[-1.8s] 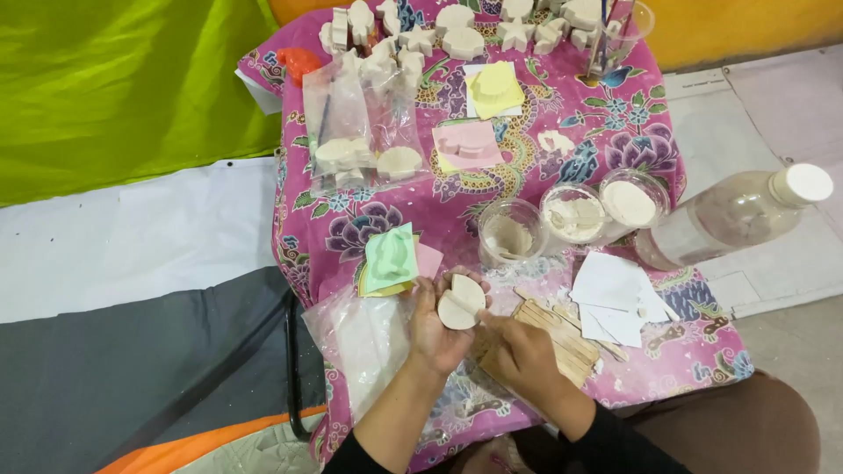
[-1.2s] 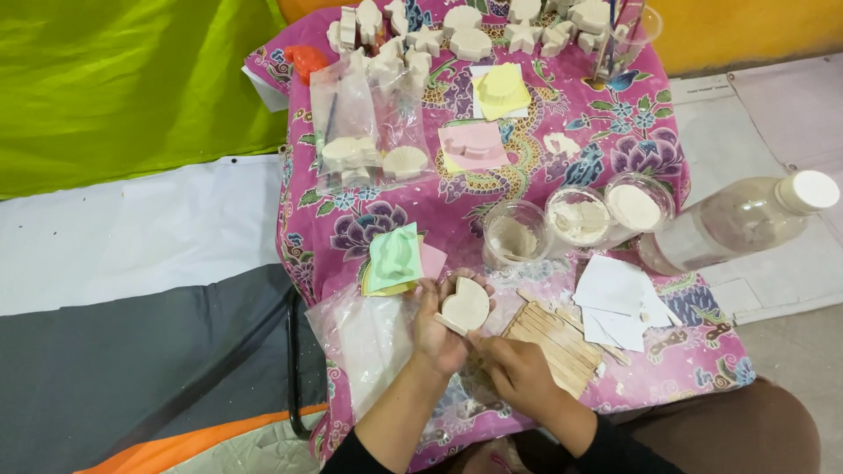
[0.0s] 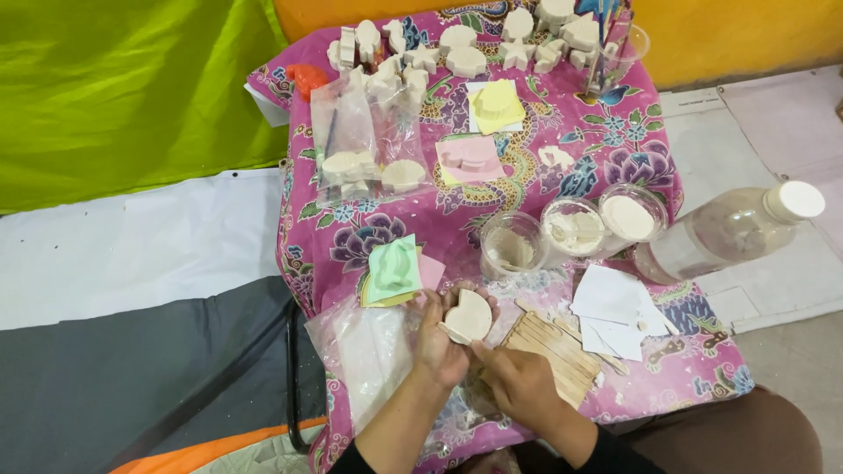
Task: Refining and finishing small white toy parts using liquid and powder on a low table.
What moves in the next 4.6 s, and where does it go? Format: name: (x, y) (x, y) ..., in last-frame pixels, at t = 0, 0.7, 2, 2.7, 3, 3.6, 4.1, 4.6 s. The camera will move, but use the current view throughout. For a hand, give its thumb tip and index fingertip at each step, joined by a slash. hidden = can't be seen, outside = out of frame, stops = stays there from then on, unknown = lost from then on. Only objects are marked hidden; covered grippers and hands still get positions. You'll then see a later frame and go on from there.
wooden craft stick: (457, 334) (462, 328) (468, 324) (463, 348) (492, 309) (468, 325) (473, 319) (486, 330)
left hand: (425, 288)/(464, 286) (422, 285)/(458, 285) (426, 290)/(464, 286) (427, 286)/(462, 289) (446, 293)/(461, 272) (412, 285)/(455, 279) (419, 286)/(460, 278) (440, 303)/(472, 303)
right hand: (488, 368)/(473, 342) (494, 368)/(487, 358) (494, 363)/(483, 334) (489, 377)/(473, 354) (522, 350)/(514, 324) (494, 367)/(479, 330) (489, 362)/(487, 326) (498, 369)/(493, 341)

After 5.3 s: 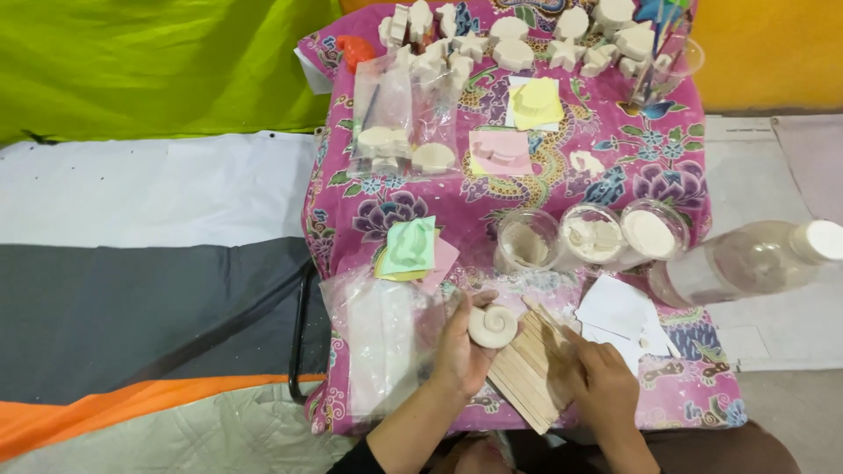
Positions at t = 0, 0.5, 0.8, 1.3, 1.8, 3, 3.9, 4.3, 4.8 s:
white spiral shell plaster piece: (493, 327) (514, 338) (526, 348) (510, 355) (486, 333) (458, 352) (537, 308) (540, 289) (496, 318)
small clear plastic bag: (382, 336) (382, 336) (395, 343) (380, 343) (376, 360) (399, 350) (450, 329) (466, 327) (470, 331)
left hand: (461, 294)/(490, 298) (505, 312)/(509, 314) (399, 296)/(368, 289) (379, 299)/(371, 292) (372, 334)/(385, 316) (406, 325)/(401, 324) (422, 325)/(429, 305) (451, 318)/(455, 306) (464, 331)/(475, 301)
right hand: (570, 363)/(570, 332) (519, 352)/(515, 329) (537, 359)/(532, 339) (520, 367)/(515, 342) (499, 350)/(487, 325) (474, 362)/(455, 344) (544, 291)/(523, 261) (550, 302)/(527, 247) (496, 337)/(490, 307)

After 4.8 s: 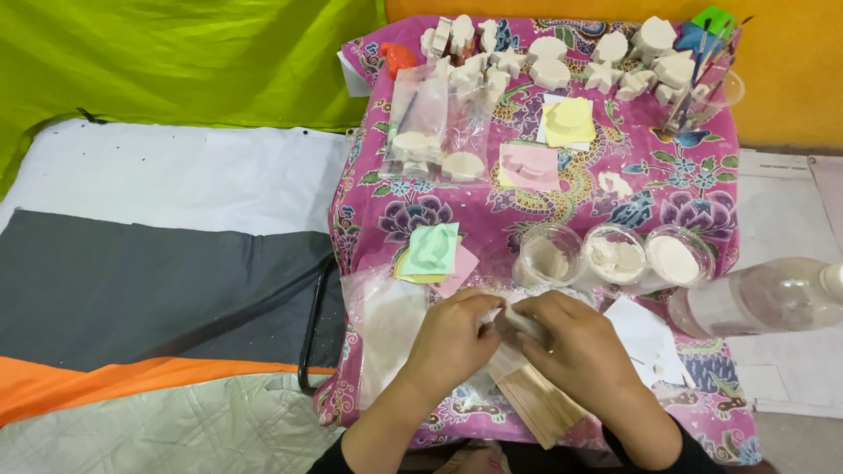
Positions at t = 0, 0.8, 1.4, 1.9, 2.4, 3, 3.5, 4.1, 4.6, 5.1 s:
white spiral shell plaster piece: (522, 323) hidden hidden (505, 336) (485, 347) (520, 255) (529, 252) (536, 261) (531, 265) (525, 263)
small clear plastic bag: (502, 329) (521, 328) (553, 319) (514, 273) (494, 297) (521, 202) (549, 211) (581, 228) (582, 233) (571, 247)
thin red paintbrush: hidden hidden hidden hidden hidden (747, 70) (797, 15) (655, 135) (617, 179) (581, 244)
left hand: (487, 333)/(501, 305) (507, 340)/(524, 309) (533, 329)/(547, 284) (496, 346)/(500, 330) (495, 363)/(495, 327) (521, 255)/(514, 236) (533, 265)/(523, 240) (541, 280)/(530, 252) (539, 283)/(531, 252) (534, 283)/(525, 259)
right hand: (519, 341)/(517, 312) (529, 339)/(540, 327) (509, 358)/(512, 333) (535, 358)/(537, 329) (519, 374)/(520, 366) (767, 37)/(792, 8) outside (693, 98)/(668, 123) (656, 136)/(637, 152) (617, 212)/(617, 219)

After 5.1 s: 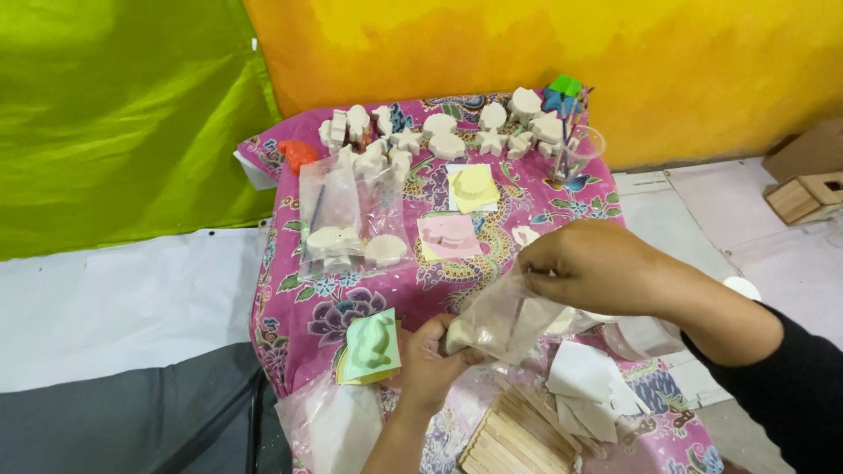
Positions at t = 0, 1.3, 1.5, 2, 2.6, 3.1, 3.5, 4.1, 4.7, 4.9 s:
white spiral shell plaster piece: (469, 336) (454, 332) (453, 331) (453, 330) (455, 329) (457, 326) (462, 337) (460, 351) (483, 365) (486, 361)
small clear plastic bag: (507, 316) (481, 294) (479, 292) (479, 290) (480, 290) (483, 284) (493, 297) (497, 324) (517, 353) (528, 351)
thin red paintbrush: (516, 316) (471, 302) (469, 299) (470, 296) (472, 296) (475, 290) (488, 300) (481, 327) (511, 369) (521, 365)
small green paint packet: hidden hidden hidden hidden hidden (609, 98) (527, 253) (502, 356) hidden hidden
left hand: (482, 355)/(468, 331) (457, 347)/(447, 325) (456, 345)/(447, 325) (456, 343)/(447, 321) (455, 342)/(446, 321) (464, 340)/(451, 317) (471, 351)/(457, 326) (468, 370)/(458, 342) (483, 385)/(482, 343) (481, 382)/(477, 347)
right hand: (540, 282)/(540, 287) (572, 147)/(580, 153) (567, 162)/(578, 153) (582, 148)/(589, 153) (595, 139)/(592, 135) (628, 86)/(632, 83) (543, 242)/(545, 235) (564, 306)/(545, 246) (547, 375)/(536, 352) (563, 373)/(554, 348)

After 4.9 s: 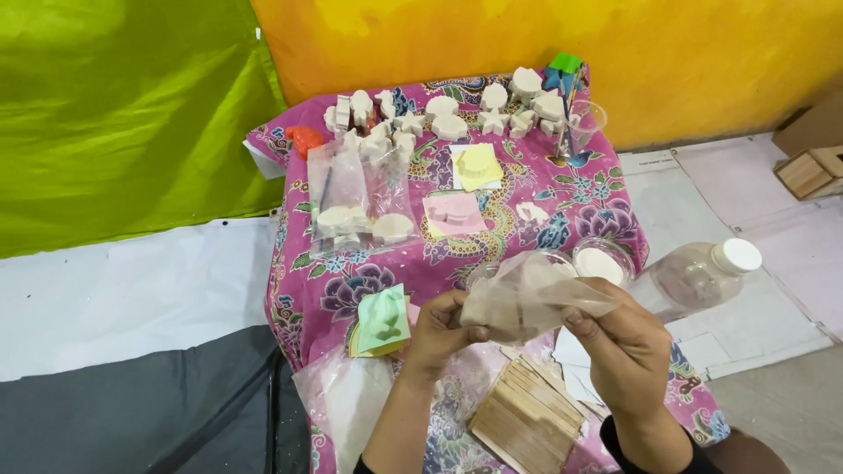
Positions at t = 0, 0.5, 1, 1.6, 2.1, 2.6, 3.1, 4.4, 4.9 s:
white spiral shell plaster piece: (489, 316) (442, 281) (389, 198) (396, 207) (396, 211) (388, 213) stops
small clear plastic bag: (527, 296) (474, 251) (396, 162) (395, 176) (393, 178) (388, 183) stops
thin red paintbrush: (520, 309) (475, 256) (399, 155) (398, 165) (398, 171) (393, 181) stops
pink silicone mold: (453, 213) (453, 213) (453, 213) (453, 213) (453, 213) (453, 213) (449, 207) (453, 188) (460, 284)
yellow paper square: hidden hidden hidden hidden hidden hidden hidden (439, 208) (447, 247)
left hand: (485, 337)/(480, 306) (452, 288)/(434, 274) (352, 268)/(337, 268) (350, 271)/(338, 270) (352, 270)/(341, 271) (356, 274)/(347, 272) (363, 274)/(355, 270) (393, 268)/(386, 262) (451, 317)/(460, 273)
right hand: (560, 315)/(551, 293) (461, 286)/(462, 273) (397, 176)/(406, 172) (399, 187)/(408, 183) (403, 187)/(419, 167) (417, 182)/(426, 162) (453, 200)/(479, 195) (459, 190)/(465, 180) (468, 297)/(473, 286)

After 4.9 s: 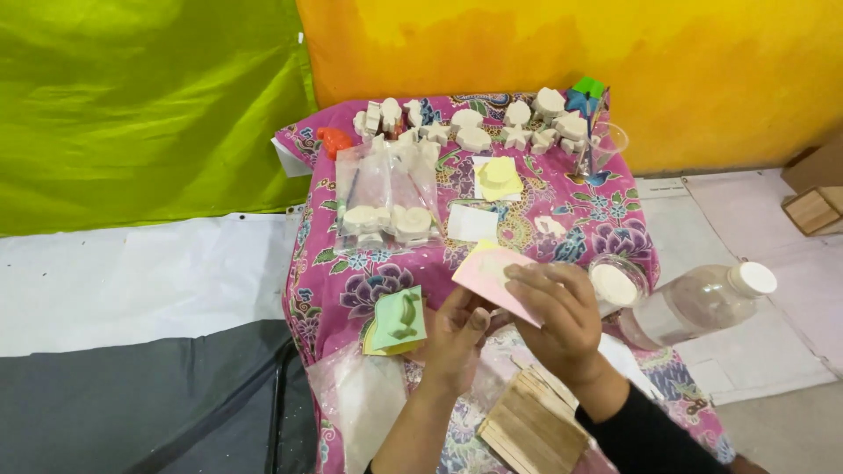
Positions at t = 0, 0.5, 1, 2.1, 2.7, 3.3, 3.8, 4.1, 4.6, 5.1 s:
pink silicone mold: (498, 280) (531, 379) (545, 409) (558, 367) (558, 370) (552, 374) (540, 382) (535, 375) (522, 377) (507, 363)
white fish-shaped plaster piece: hidden (520, 385) (527, 425) (532, 384) (531, 387) (527, 389) (508, 382) (507, 379) (529, 379) (546, 400)
yellow paper square: (485, 246) (514, 342) (547, 390) (566, 359) (566, 401) (554, 397) (544, 395) (538, 393) (523, 383) (508, 374)
left hand: (483, 314)/(490, 275) (502, 393)/(501, 367) (513, 401)/(523, 388) (499, 379)/(493, 380) (499, 375)/(495, 383) (492, 375)/(492, 379) (484, 385)/(489, 366) (483, 370)/(487, 363) (489, 367)/(491, 369) (464, 360)/(461, 343)
right hand: (501, 296)/(509, 285) (515, 423)/(547, 392) (559, 408)/(547, 395) (571, 381)/(565, 377) (569, 383)/(566, 382) (566, 383)/(564, 388) (550, 383)/(549, 389) (558, 394)/(562, 368) (534, 395)/(541, 363) (552, 405)/(556, 372)

